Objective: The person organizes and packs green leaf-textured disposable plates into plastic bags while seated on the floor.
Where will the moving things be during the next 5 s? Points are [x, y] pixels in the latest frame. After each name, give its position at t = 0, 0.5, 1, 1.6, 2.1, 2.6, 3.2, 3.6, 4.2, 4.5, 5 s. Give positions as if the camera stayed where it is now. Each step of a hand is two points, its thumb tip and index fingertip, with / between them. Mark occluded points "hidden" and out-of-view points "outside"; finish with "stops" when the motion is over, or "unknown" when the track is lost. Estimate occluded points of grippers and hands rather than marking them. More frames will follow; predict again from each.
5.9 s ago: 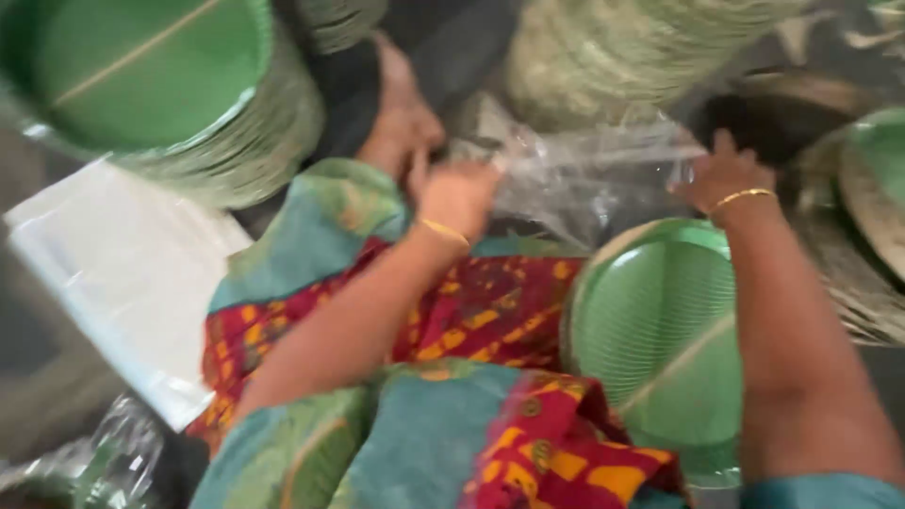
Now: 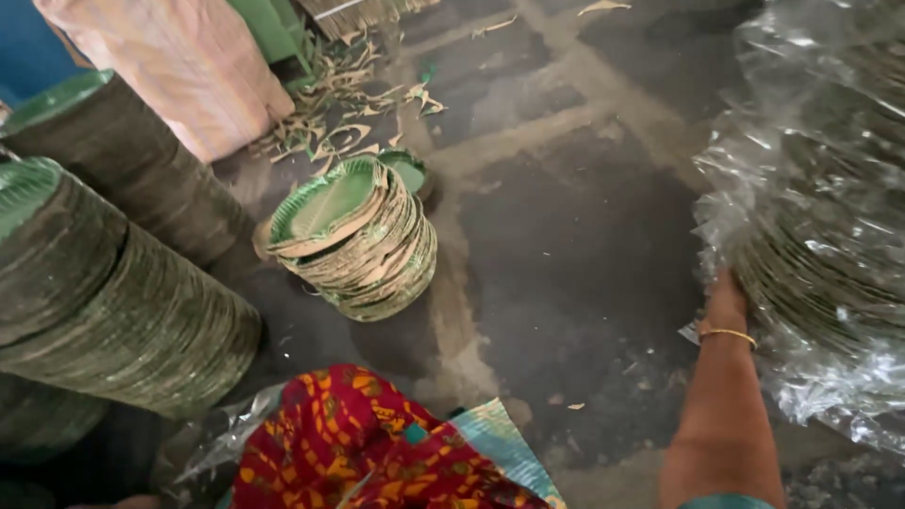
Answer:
clear plastic bag: [813, 304] [829, 315] hidden hidden hidden hidden hidden hidden hidden hidden hidden
bunch of green leaf plates: hidden outside outside [15, 216] [21, 217] outside outside outside outside outside outside
few green leaf plates: [328, 205] [328, 205] [328, 205] [328, 205] [328, 205] [328, 205] [328, 205] [328, 205] [322, 236] [223, 259] outside
right hand: [726, 265]/[730, 268] [742, 298]/[752, 305] [495, 362]/[494, 351] outside outside outside outside outside [318, 261]/[328, 247] [250, 276]/[264, 268] outside

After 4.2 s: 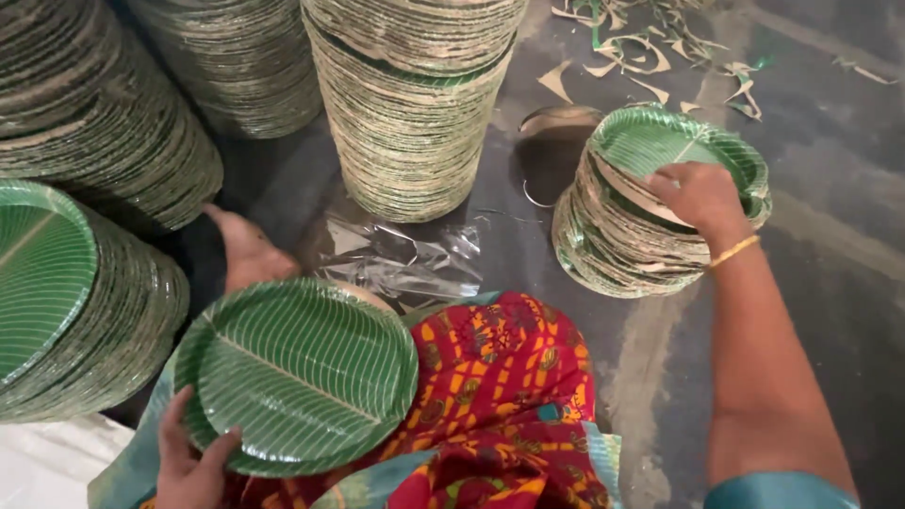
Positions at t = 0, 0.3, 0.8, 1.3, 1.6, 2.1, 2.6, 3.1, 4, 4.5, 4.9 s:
bunch of green leaf plates: [297, 376] [345, 335] [391, 327] [373, 332] [365, 327] [384, 318] [382, 323] [382, 326] [317, 333] [528, 325] [539, 341]
few green leaf plates: [679, 163] [621, 117] [356, 349] hidden hidden hidden hidden hidden hidden hidden hidden
green leaf plate: hidden hidden [280, 380] [396, 288] [455, 266] [590, 216] stops
green leaf plate: hidden hidden hidden hidden hidden hidden hidden [339, 340] [537, 196] [636, 124] [636, 124]
left hand: [237, 433]/[189, 391] [288, 397]/[248, 352] [346, 358]/[322, 309] [316, 371]/[276, 320] [304, 373]/[266, 325] [311, 364]/[293, 322] [328, 374]/[291, 330] [302, 359]/[286, 331] [232, 405]/[198, 354] [450, 371]/[419, 299] [449, 308]/[442, 266]
right hand: [649, 178]/[660, 172] [632, 154]/[642, 156] [414, 368]/[399, 366] [483, 264]/[478, 266] [459, 277]/[455, 275] [357, 370]/[346, 355] [358, 362]/[341, 365] [346, 361]/[329, 356] unknown

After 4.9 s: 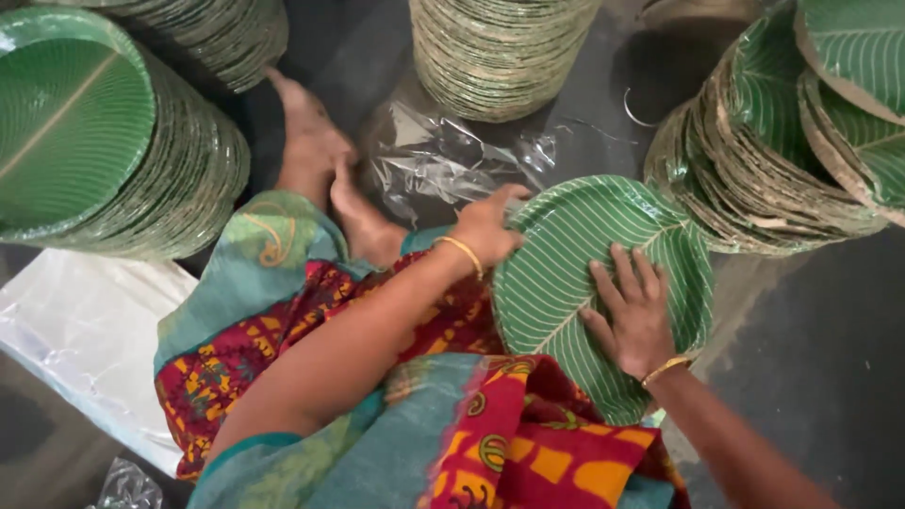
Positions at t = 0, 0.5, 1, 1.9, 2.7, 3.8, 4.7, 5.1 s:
bunch of green leaf plates: [602, 294] [636, 255] [644, 270] [641, 272] [645, 286] [620, 307] [625, 286] [622, 269]
left hand: [518, 238]/[520, 190] [565, 291]/[545, 248] [531, 235]/[528, 213] [517, 256]/[508, 259] [549, 278]/[543, 259] [530, 282]/[526, 272] [538, 278]/[532, 273] [533, 287]/[528, 274]
right hand: [582, 311]/[590, 264] [597, 243]/[623, 210] [554, 265]/[574, 219] [535, 297]/[531, 253] [559, 238]/[588, 195] [542, 266]/[546, 213] [588, 226]/[619, 185] [574, 209]/[608, 172]

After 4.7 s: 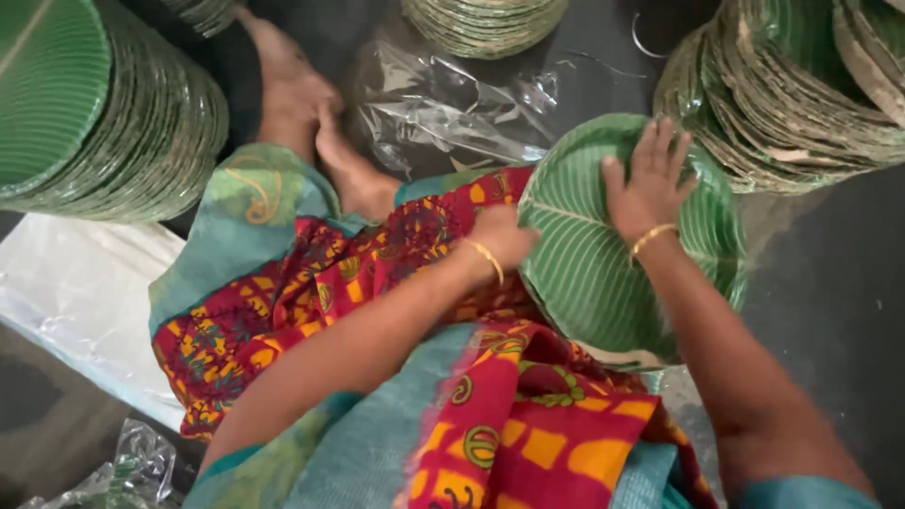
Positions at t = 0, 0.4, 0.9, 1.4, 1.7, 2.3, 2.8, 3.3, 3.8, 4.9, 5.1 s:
bunch of green leaf plates: [632, 240] [632, 222] [622, 243] [460, 221] [337, 221] [319, 262] [265, 255] [282, 278] [242, 311] [526, 276] [560, 282]
green leaf plate: hidden hidden hidden hidden outside outside outside [24, 141] outside [573, 237] [606, 263]
left hand: [538, 232]/[532, 227] [533, 243]/[528, 228] [516, 240]/[514, 231] [389, 227]/[397, 211] [306, 267]/[315, 263] [291, 298]/[299, 284] [267, 269]/[272, 247] [321, 277]/[306, 257] [319, 285]/[300, 263] [520, 245]/[520, 228] [551, 257]/[553, 223]
right hand: [595, 175]/[630, 128] [579, 156]/[618, 113] [556, 189]/[581, 135] [516, 175]/[514, 122] outside outside [410, 196]/[412, 196] [337, 310]/[323, 296] [76, 215]/[61, 211] [517, 303]/[477, 267] [573, 306]/[540, 278]

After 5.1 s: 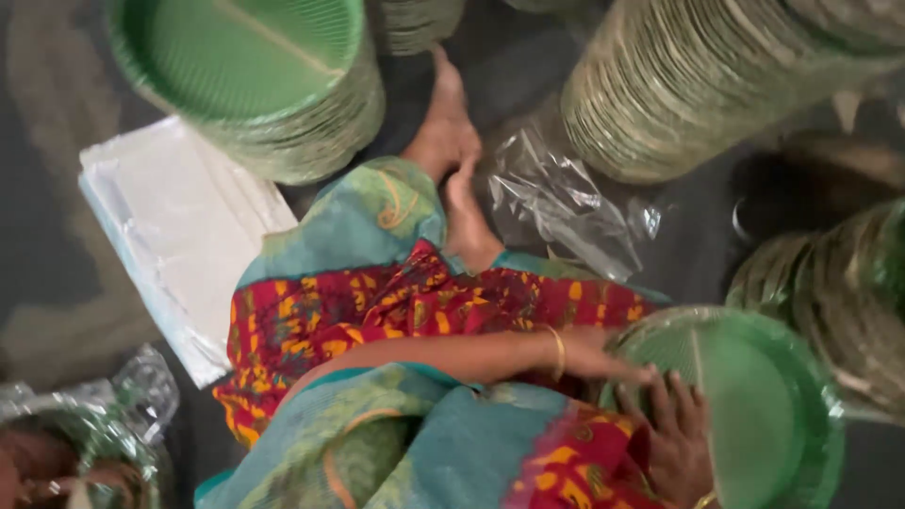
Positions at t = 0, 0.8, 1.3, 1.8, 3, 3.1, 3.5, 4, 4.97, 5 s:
clear plastic bag: [566, 205] [585, 204] [424, 234] [410, 266] [339, 359] [388, 338] [374, 375] [605, 192] [652, 264] [638, 258]
bunch of green leaf plates: [724, 417] [769, 384] [701, 400] [701, 400] [701, 400] [701, 400] [701, 400] [701, 400] [625, 326] [611, 326]
green leaf plate: [728, 413] [769, 387] [703, 398] [703, 398] [703, 398] [703, 398] [703, 398] [703, 398] [625, 326] [611, 326]
left hand: [636, 371]/[638, 340] [457, 193]/[451, 183] [282, 259]/[276, 228] [436, 291]/[434, 282] [448, 265]/[446, 257] [403, 203]/[403, 205] [479, 156]/[460, 98] [445, 170]/[458, 150] [454, 334]/[475, 317] [449, 337]/[469, 320]
right hand: [641, 427]/[626, 387] [634, 420]/[638, 380] [653, 405]/[636, 370] [617, 355]/[617, 329] [468, 298]/[473, 289] [476, 327]/[481, 319] [482, 270]/[485, 236] [671, 223]/[701, 195] [687, 365]/[708, 333] [678, 362]/[697, 331]

